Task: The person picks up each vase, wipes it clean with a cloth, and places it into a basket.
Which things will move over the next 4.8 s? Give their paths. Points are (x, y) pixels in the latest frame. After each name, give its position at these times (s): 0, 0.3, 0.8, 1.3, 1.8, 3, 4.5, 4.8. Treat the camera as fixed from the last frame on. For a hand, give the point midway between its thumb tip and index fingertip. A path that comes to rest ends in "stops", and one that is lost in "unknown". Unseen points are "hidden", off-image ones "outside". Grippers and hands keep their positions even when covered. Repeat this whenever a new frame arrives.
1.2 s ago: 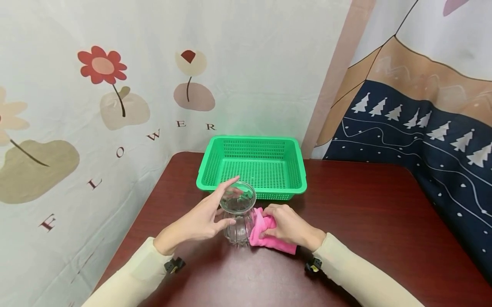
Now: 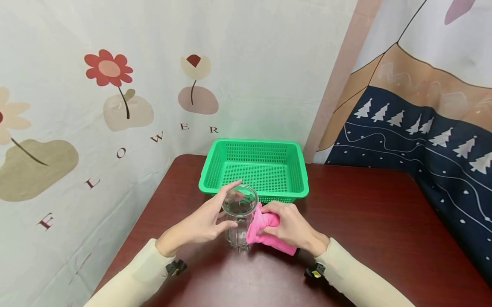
pink cloth: (268, 231) (268, 229) (267, 223) (268, 218) (268, 219) (269, 231) (270, 237) (270, 236)
right hand: (252, 224) (251, 220) (251, 212) (252, 209) (251, 210) (251, 224) (255, 233) (254, 230)

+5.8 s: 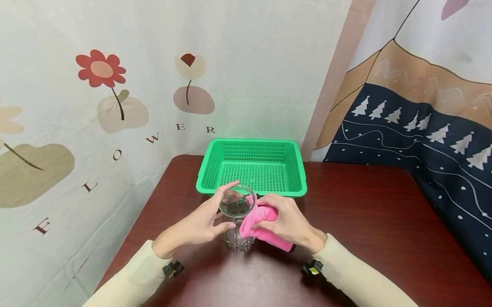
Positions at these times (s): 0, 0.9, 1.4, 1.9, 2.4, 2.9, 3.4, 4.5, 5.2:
pink cloth: (264, 226) (267, 218) (267, 219) (266, 219) (265, 221) (265, 223) (265, 226) (268, 232) (269, 237)
right hand: (248, 217) (250, 209) (250, 209) (249, 211) (248, 212) (247, 216) (247, 218) (250, 228) (253, 231)

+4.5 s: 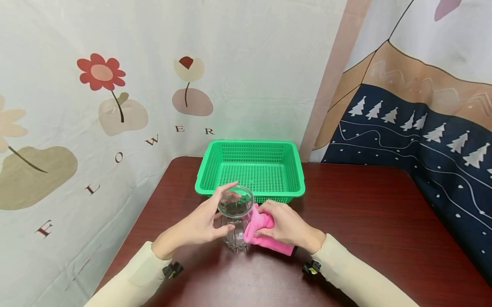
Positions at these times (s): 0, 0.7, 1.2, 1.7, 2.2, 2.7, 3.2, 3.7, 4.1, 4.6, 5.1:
pink cloth: (266, 232) (268, 237) (267, 238) (268, 238) (267, 235) (265, 230) (264, 225) (266, 217) (265, 217) (264, 220) (263, 225)
right hand: (249, 228) (252, 231) (252, 230) (251, 231) (249, 229) (247, 223) (245, 215) (248, 207) (247, 207) (247, 207) (243, 213)

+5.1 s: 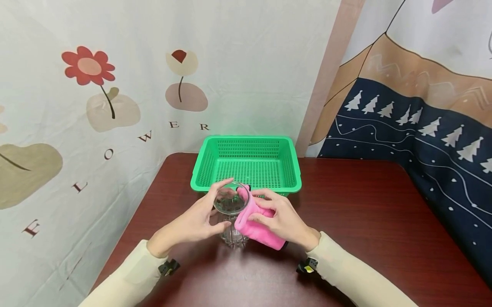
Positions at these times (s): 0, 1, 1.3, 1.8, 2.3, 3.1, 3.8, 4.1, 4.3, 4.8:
pink cloth: (260, 223) (264, 229) (265, 231) (266, 232) (265, 233) (265, 235) (264, 233) (263, 231) stops
right hand: (240, 210) (244, 223) (247, 226) (249, 230) (248, 226) (247, 227) (244, 225) (243, 221) (244, 218) (243, 215)

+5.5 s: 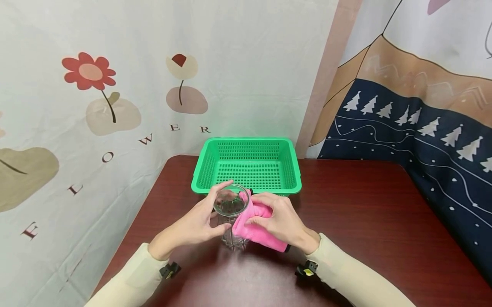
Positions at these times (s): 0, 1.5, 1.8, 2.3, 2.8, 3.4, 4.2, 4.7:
pink cloth: (259, 225) (274, 219) (281, 222) (284, 230) stops
right hand: (240, 211) (255, 209) (263, 215) (264, 227) (257, 230) (259, 227) (269, 201) (268, 195)

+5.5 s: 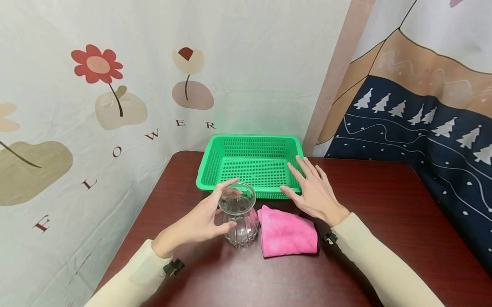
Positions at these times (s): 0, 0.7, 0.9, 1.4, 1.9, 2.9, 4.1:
clear glass vase: (239, 215) (239, 214) (239, 214) (239, 214) (239, 214) (236, 208) (240, 157)
left hand: (230, 202) (228, 201) (226, 201) (234, 213) (235, 213) (232, 208) (235, 157)

